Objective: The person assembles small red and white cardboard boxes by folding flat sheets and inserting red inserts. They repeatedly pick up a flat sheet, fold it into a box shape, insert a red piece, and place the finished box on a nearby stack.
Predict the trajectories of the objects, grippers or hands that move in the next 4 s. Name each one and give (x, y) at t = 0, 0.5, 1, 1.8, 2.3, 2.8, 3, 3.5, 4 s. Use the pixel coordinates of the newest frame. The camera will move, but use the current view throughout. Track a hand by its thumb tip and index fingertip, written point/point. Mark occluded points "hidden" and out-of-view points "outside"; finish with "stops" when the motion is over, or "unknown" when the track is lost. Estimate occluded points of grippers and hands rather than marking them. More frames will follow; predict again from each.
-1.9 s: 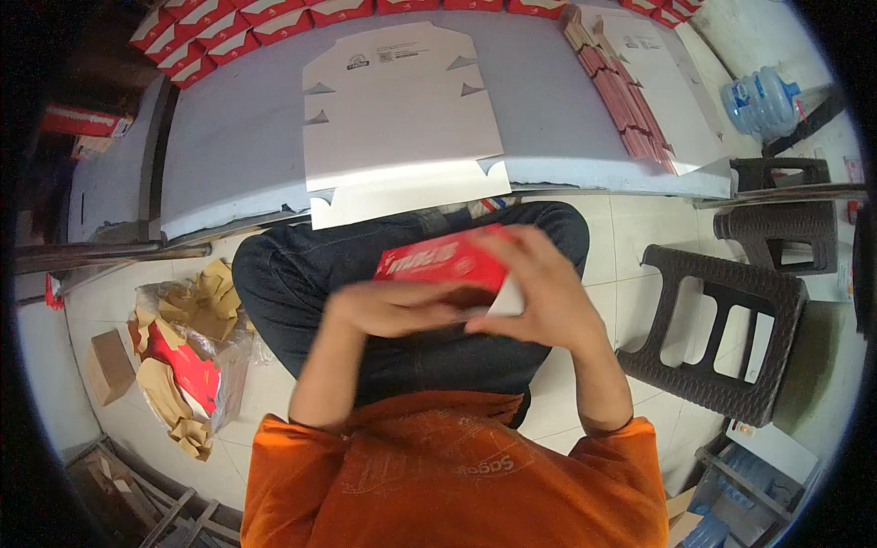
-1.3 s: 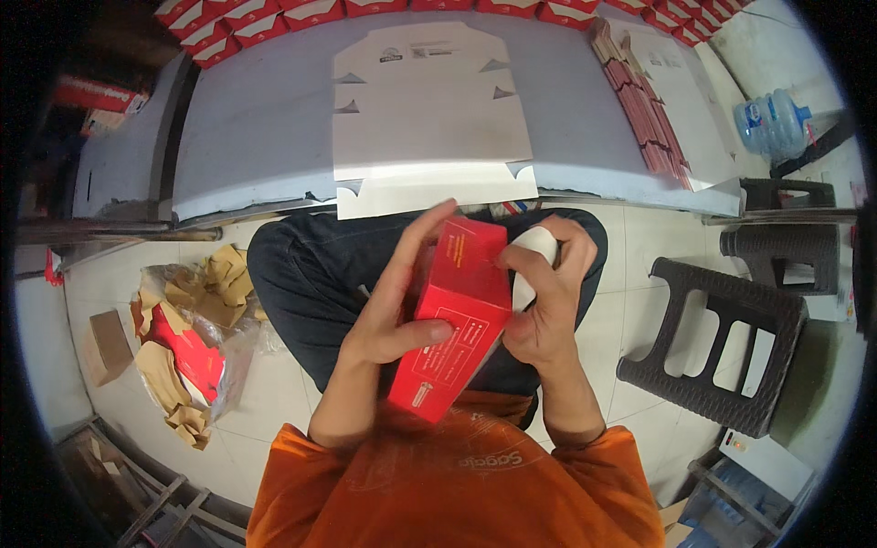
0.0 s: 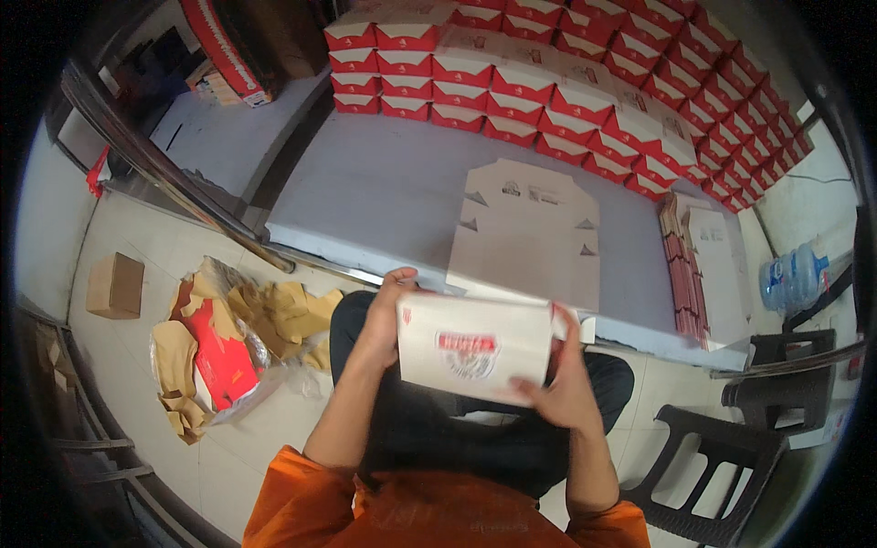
red and white cardboard box: (476, 345) (474, 33) (468, 47) (468, 47) (468, 47) (468, 47) (468, 47) (468, 47) hidden
red and white cardboard box: (526, 236) (526, 236) (525, 251) (547, 275) (585, 266) (578, 311) (583, 326) (571, 350) (497, 410)
left hand: (408, 285)/(414, 274) (407, 350)/(401, 336) (591, 297)/(564, 255) (557, 318)/(559, 321) (538, 268)/(550, 268) (583, 324)/(588, 297) (588, 350)/(594, 320) (565, 420)/(566, 399) (476, 418)/(464, 417)
right hand: (521, 380)/(552, 306) (497, 69)/(517, 80) (620, 364)/(615, 368) (564, 320)/(569, 313) (607, 315)/(602, 315) (582, 401)/(611, 381) (610, 400)/(634, 375) (607, 364)/(604, 349) (502, 457)/(522, 384)

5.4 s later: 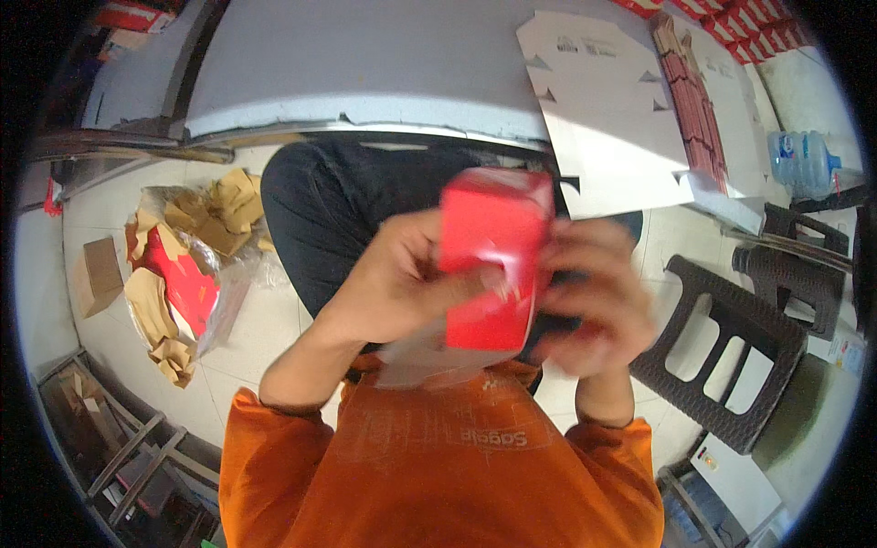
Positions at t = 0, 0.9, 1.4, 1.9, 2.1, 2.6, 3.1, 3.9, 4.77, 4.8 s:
red and white cardboard box: (491, 267) (478, 140) (485, 157) (476, 238) (483, 279) (475, 196) outside hidden hidden hidden
red and white cardboard box: (606, 116) (606, 116) (606, 116) (606, 116) (606, 116) (606, 116) (606, 116) (606, 116) (603, 104) (595, 96)
left hand: (497, 275)/(510, 245) (489, 158)/(485, 149) (362, 268)/(326, 98) (458, 270)/(467, 125) (454, 299)/(507, 175) (417, 194)/(402, 151) (274, 117)/(310, 104) (296, 196)/(305, 190) (567, 190)/(566, 171) (582, 193)/(579, 173)
right hand: (513, 335)/(547, 301) (524, 187)/(519, 129) (596, 155)/(579, 143) (533, 235)/(522, 193) (573, 220)/(543, 200) (515, 199)/(525, 173) outside outside (643, 155)/(672, 169) (645, 158)/(668, 171)

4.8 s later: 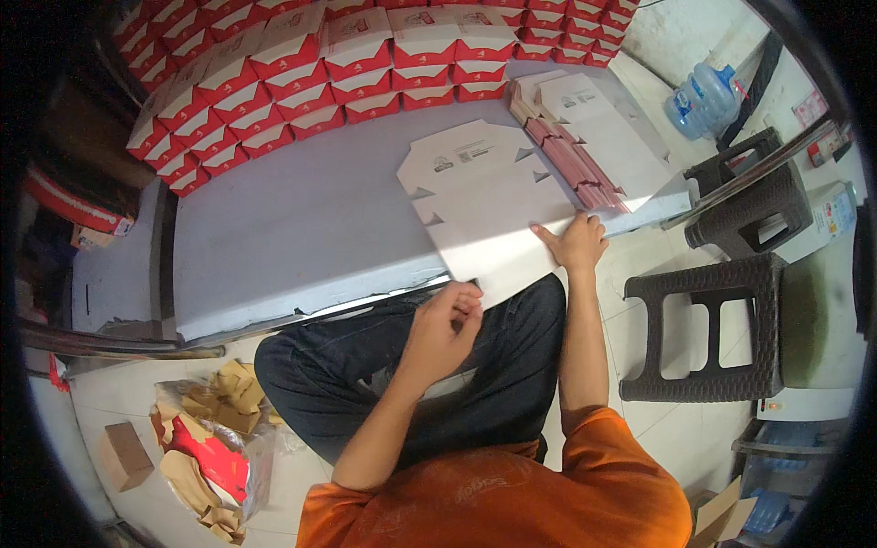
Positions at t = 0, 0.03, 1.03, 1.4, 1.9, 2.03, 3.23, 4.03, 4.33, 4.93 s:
red and white cardboard box: (491, 208) (481, 205) (393, 246) (357, 264) (404, 375) (393, 376) (397, 394) (408, 355) (415, 325) (393, 326)
left hand: (476, 307)/(471, 291) (489, 303)/(482, 288) (391, 238)/(409, 239) (430, 299)/(408, 266) (376, 389)/(373, 404) (369, 394)/(359, 413) (425, 446)/(427, 426) (420, 337)/(417, 317) (428, 307)/(423, 292) (400, 300)/(395, 290)
right hand: (546, 226)/(576, 222) (549, 228)/(574, 225) (538, 226)/(549, 210) (458, 313)/(454, 291) (430, 346)/(428, 310) (422, 348)/(426, 316) (422, 422)/(408, 408) (443, 338)/(439, 313) (455, 318)/(445, 313) (441, 344)/(430, 309)

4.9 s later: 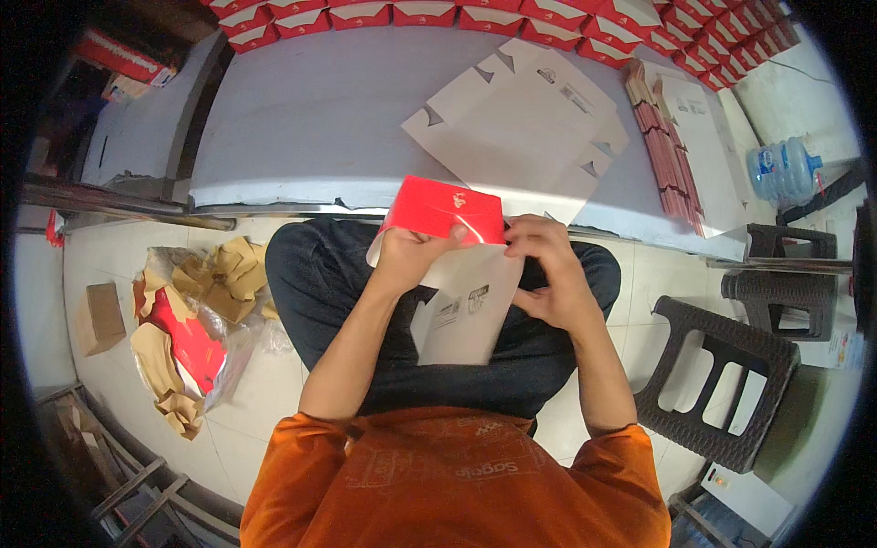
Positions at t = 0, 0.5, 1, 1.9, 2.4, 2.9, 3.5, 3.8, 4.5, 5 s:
red and white cardboard box: (449, 253) (441, 248) (443, 252) (437, 292) (447, 345) (425, 329) (445, 287) outside outside outside
left hand: (465, 227)/(460, 214) (453, 241)/(450, 228) (452, 246)/(452, 230) (438, 324)/(447, 304) (435, 357)/(464, 259) (354, 344)/(403, 229) (397, 241)/(379, 203) (328, 212)/(339, 191) (485, 248)/(476, 207) (540, 158)/(531, 176)
right hand: (495, 291)/(501, 249) (473, 304)/(460, 244) (461, 333)/(448, 285) (463, 333)/(448, 254) (468, 336)/(471, 270) (481, 291)/(491, 273) (486, 302)/(518, 230) (620, 38)/(620, 39) (561, 217)/(588, 219) (536, 228)/(577, 221)

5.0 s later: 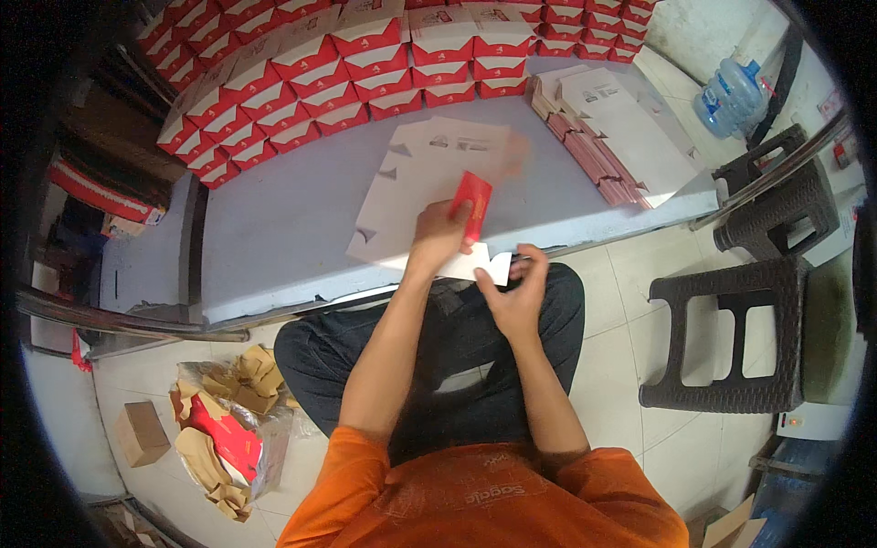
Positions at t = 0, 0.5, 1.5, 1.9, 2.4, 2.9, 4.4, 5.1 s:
red and white cardboard box: (436, 195) (364, 186) (428, 308) (377, 338) (368, 365) (398, 338) (463, 353) (435, 330)
left hand: (470, 209)/(471, 227) (472, 259)/(464, 234) (409, 363)/(412, 344) (347, 353)/(335, 376) (360, 380)/(359, 387) (439, 407)/(441, 368) (474, 326)/(480, 310) (353, 374)/(373, 329)
right hand: (485, 270)/(519, 250) (491, 281)/(492, 260) (495, 262)/(497, 230) (417, 316)/(417, 258) (406, 373)/(397, 330) (441, 391)/(441, 313) (502, 321)/(502, 301) (520, 291)/(509, 284)

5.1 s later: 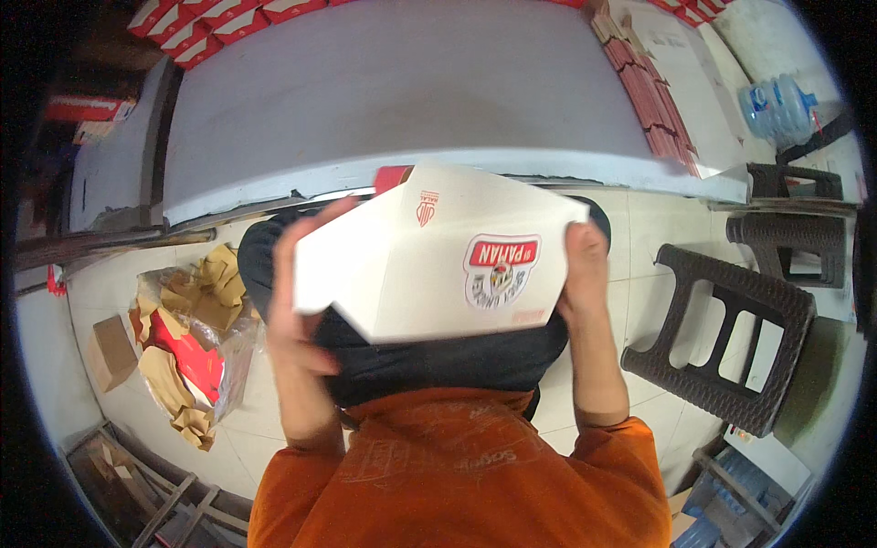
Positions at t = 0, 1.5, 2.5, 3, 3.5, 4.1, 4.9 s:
red and white cardboard box: (441, 253) (460, 262) outside stops
bunch of flat white box sheets: (692, 85) (692, 85) (692, 85) (692, 85) (694, 86) (705, 82) (477, 124)
left hand: (331, 300)/(361, 239) (417, 261)/(393, 213) (314, 261)/(312, 253) (325, 256)/(323, 252) (328, 256)/(326, 253) (339, 264)/(339, 257) (422, 183)/(389, 143)
right hand: (551, 225)/(537, 212) (517, 260)/(536, 224) outside (666, 111)/(688, 107) (662, 114)/(672, 118) (691, 97)/(696, 82) (554, 147)/(595, 129)

